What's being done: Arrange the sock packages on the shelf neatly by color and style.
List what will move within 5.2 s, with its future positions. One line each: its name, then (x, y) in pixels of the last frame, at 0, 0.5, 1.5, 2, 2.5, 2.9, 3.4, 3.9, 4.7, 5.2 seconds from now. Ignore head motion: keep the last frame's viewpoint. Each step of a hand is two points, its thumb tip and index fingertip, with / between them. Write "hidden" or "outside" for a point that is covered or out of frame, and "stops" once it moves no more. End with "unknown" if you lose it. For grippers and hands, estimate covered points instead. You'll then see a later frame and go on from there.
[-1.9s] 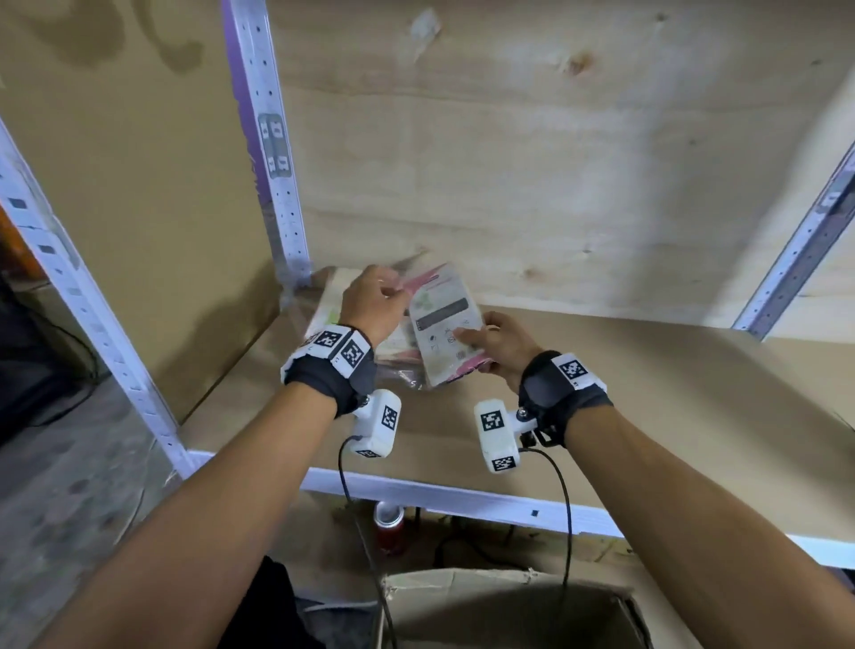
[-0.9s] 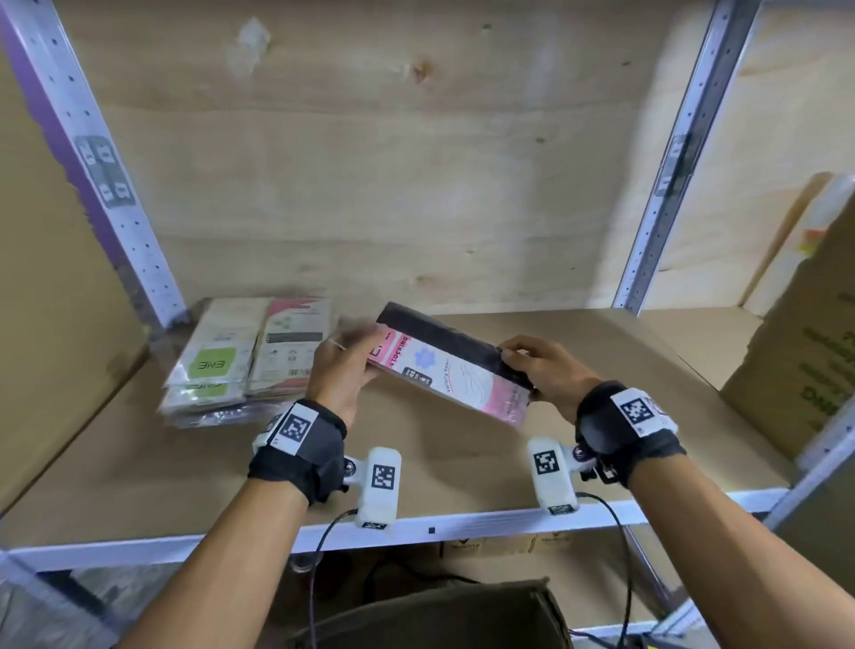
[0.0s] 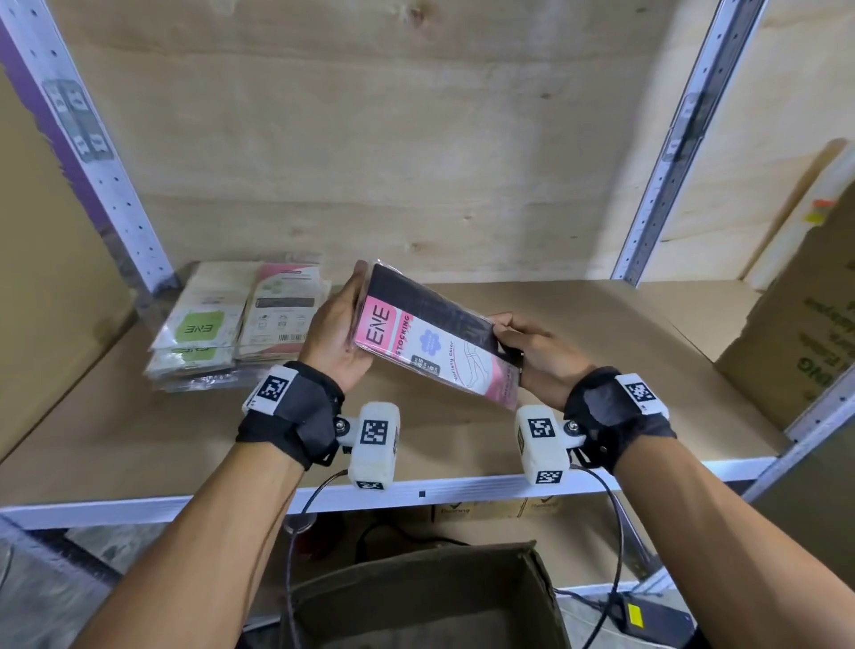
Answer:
black stocking pack with pink label: (438, 336) (449, 333) (451, 299) (476, 367) (513, 347) (575, 328) (602, 324) (609, 327) stops
beige stocking pack with pink label: (281, 310) (281, 310) (281, 310) (281, 310) (281, 310) (281, 310) (281, 310) (281, 310) (288, 313) (361, 312)
left hand: (363, 264)/(383, 298) (362, 253)/(384, 295) (421, 297)/(445, 310) (441, 360)/(431, 364) (507, 351)/(502, 358) (573, 335)/(569, 340) (602, 331)/(596, 336) (450, 294)/(450, 309) (226, 296)/(230, 309) (311, 286)/(332, 306)
right hand: (496, 331)/(481, 329) (507, 331)/(495, 330) (497, 311)/(486, 330) (521, 367)/(526, 375) (550, 350)/(554, 350) (611, 343)/(609, 346) (638, 343)/(632, 345) (552, 333)/(543, 337) (289, 330)/(307, 338) (391, 340)/(392, 324)

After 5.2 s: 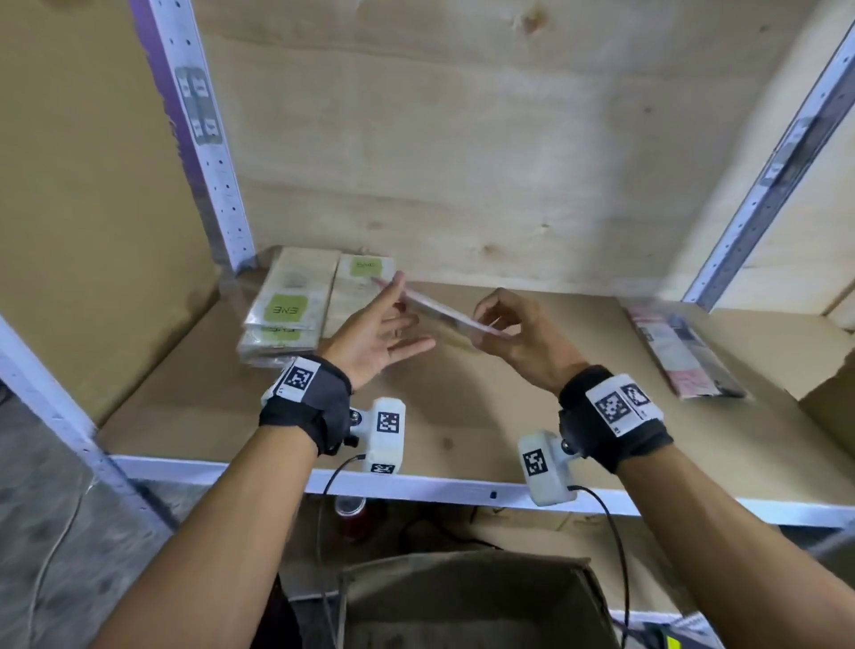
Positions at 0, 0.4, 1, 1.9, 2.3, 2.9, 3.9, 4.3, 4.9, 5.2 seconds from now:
beige stocking pack with pink label: (441, 309) (494, 362) (523, 374) (513, 374) (517, 353) (527, 349) (603, 343) (622, 344) (606, 335) (606, 335)
left hand: (407, 280)/(415, 301) (462, 338)/(464, 332) (445, 314)/(451, 325) (426, 290)/(431, 330) (395, 281)/(438, 309) (508, 379)/(495, 368) (583, 362)/(573, 359) (597, 362)/(588, 358) (391, 290)/(392, 296) (329, 288)/(331, 291)
right hand: (477, 340)/(480, 325) (542, 338)/(551, 343) (576, 364)/(572, 368) (563, 364)/(556, 370) (570, 354)/(570, 356) (558, 390)/(558, 383) (625, 378)/(624, 377) (646, 376)/(640, 375) (489, 340)/(484, 347) (368, 311)/(395, 326)

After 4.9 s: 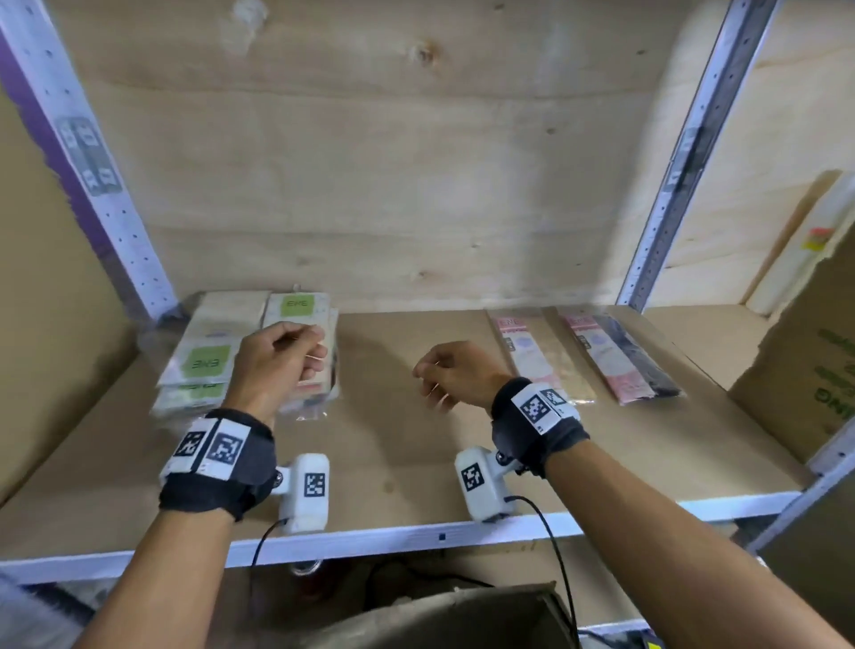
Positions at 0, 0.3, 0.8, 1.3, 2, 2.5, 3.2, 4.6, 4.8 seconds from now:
green pack of gray no-show socks: (298, 328) (288, 340) (354, 347) (424, 371) (427, 394) (414, 404) (412, 382) (460, 391) (462, 376)
left hand: (316, 331)/(317, 338) (247, 337)/(250, 340) (305, 340)/(307, 347) (341, 334)/(370, 352) (351, 367)/(353, 364) (324, 345)/(343, 354) (355, 331)/(374, 363) (450, 394)/(439, 399) (458, 378)/(444, 381)
right hand: (424, 371)/(421, 379) (295, 355)/(328, 367) (394, 367)/(392, 364) (522, 374)/(495, 363) (489, 393)/(509, 399) (472, 401)/(472, 407) (454, 369)/(444, 393) (478, 398)/(482, 388) (477, 392)/(478, 384)

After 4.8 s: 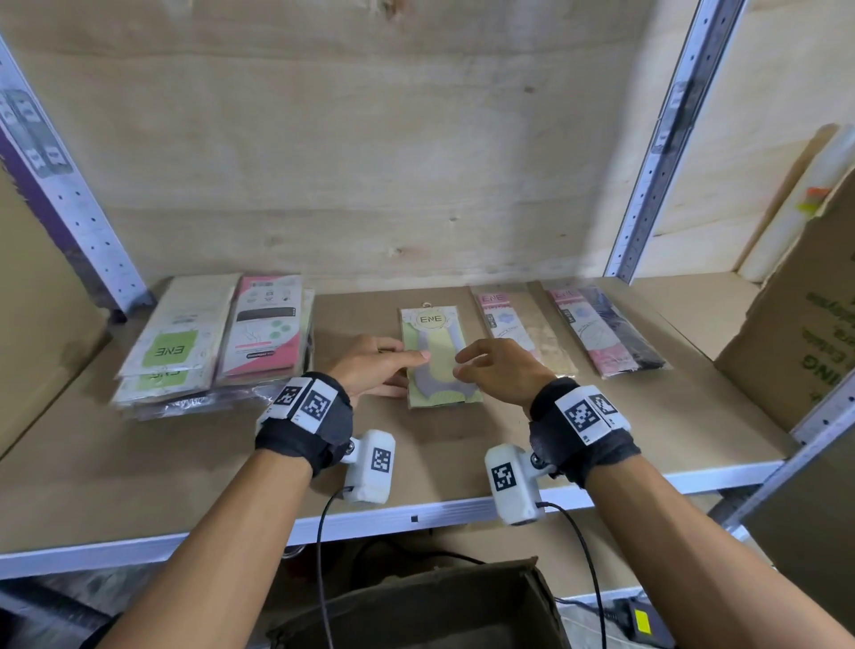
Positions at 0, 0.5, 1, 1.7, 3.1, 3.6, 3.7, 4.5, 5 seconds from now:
green pack of gray no-show socks: (437, 355) (436, 340) (436, 323) stops
beige stocking pack with pink label: (263, 325) (263, 325) (263, 325) (268, 326) (458, 388) (440, 385) (442, 383) (432, 393) (418, 382)
left hand: (433, 357)/(420, 361) (431, 342)/(422, 344) (343, 318)/(342, 324) (215, 332)/(219, 343) (358, 313)/(359, 310) (341, 313)/(361, 339) (340, 312)/(353, 345) (332, 306)/(345, 349) (274, 298)/(328, 321)
right hand: (453, 371)/(456, 363) (450, 360)/(451, 353) (456, 337)/(446, 339) (279, 357)/(302, 354) (490, 351)/(483, 365) (471, 352)/(465, 369) (473, 351)/(468, 367) (461, 358)/(456, 375) (456, 351)/(456, 363)

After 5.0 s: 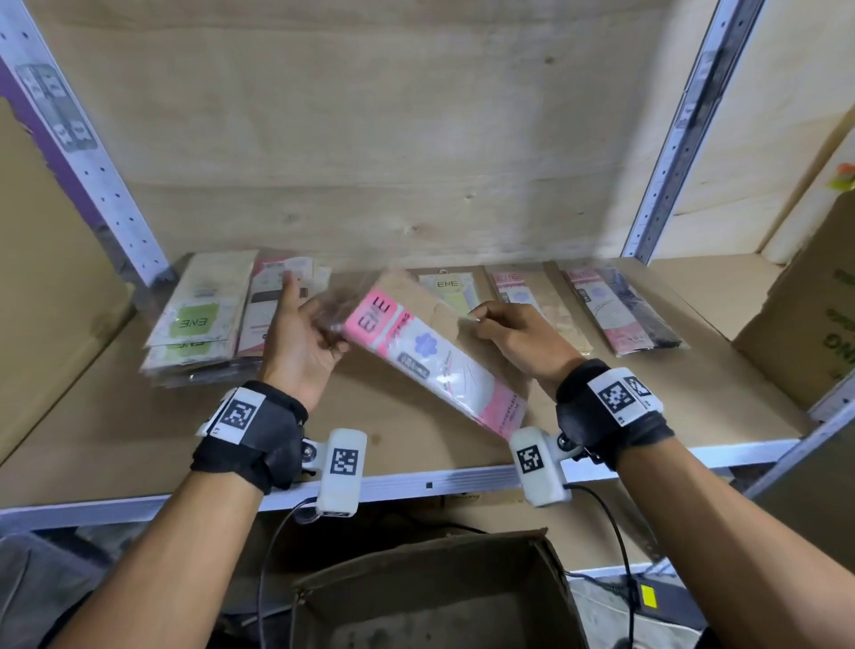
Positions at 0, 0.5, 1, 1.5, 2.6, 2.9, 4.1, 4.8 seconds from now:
beige stocking pack with pink label: (434, 355) (413, 316) (410, 308) (512, 280) (548, 306) (542, 303) stops
beige stocking pack with pink label: (271, 300) (271, 300) (271, 300) (271, 300) (271, 300) (271, 300) (332, 307) (466, 325)
left hand: (295, 270)/(347, 293) (373, 290)/(387, 334) (373, 280)/(400, 313) (493, 309)/(495, 294) (530, 316)/(507, 316) (437, 304)/(437, 301) (252, 331)/(280, 286) (434, 318)/(432, 304)
right hand: (472, 325)/(471, 336) (443, 308)/(440, 324) (443, 301)/(439, 330) (538, 275)/(533, 295) (567, 321)/(578, 308) (519, 301)/(514, 300) (359, 313)/(362, 291) (485, 275)/(480, 297)

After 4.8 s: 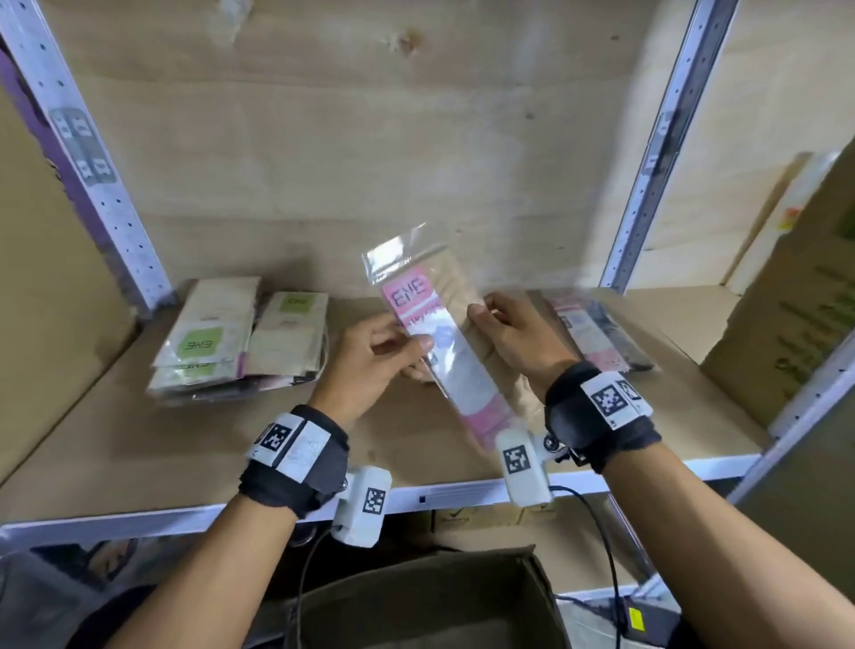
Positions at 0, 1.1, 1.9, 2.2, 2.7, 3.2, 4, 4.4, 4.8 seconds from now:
beige stocking pack with pink label: (457, 348) (448, 379) (442, 377) (452, 355) (431, 348) (467, 333) (481, 306) (459, 314) (471, 307)
left hand: (428, 341)/(426, 328) (402, 301)/(425, 329) (347, 280)/(389, 307) (379, 299)/(420, 340) (394, 310)/(408, 351) (466, 357)/(464, 351) (456, 396)/(452, 359) (452, 383)/(449, 361) (462, 368)/(455, 353)
right hand: (474, 303)/(470, 322) (461, 339)/(469, 360) (449, 336)/(461, 358) (472, 319)/(470, 328) (457, 321)/(459, 352) (496, 312)/(488, 324) (493, 351)/(491, 364) (487, 359)/(509, 358) (497, 348)/(508, 348)

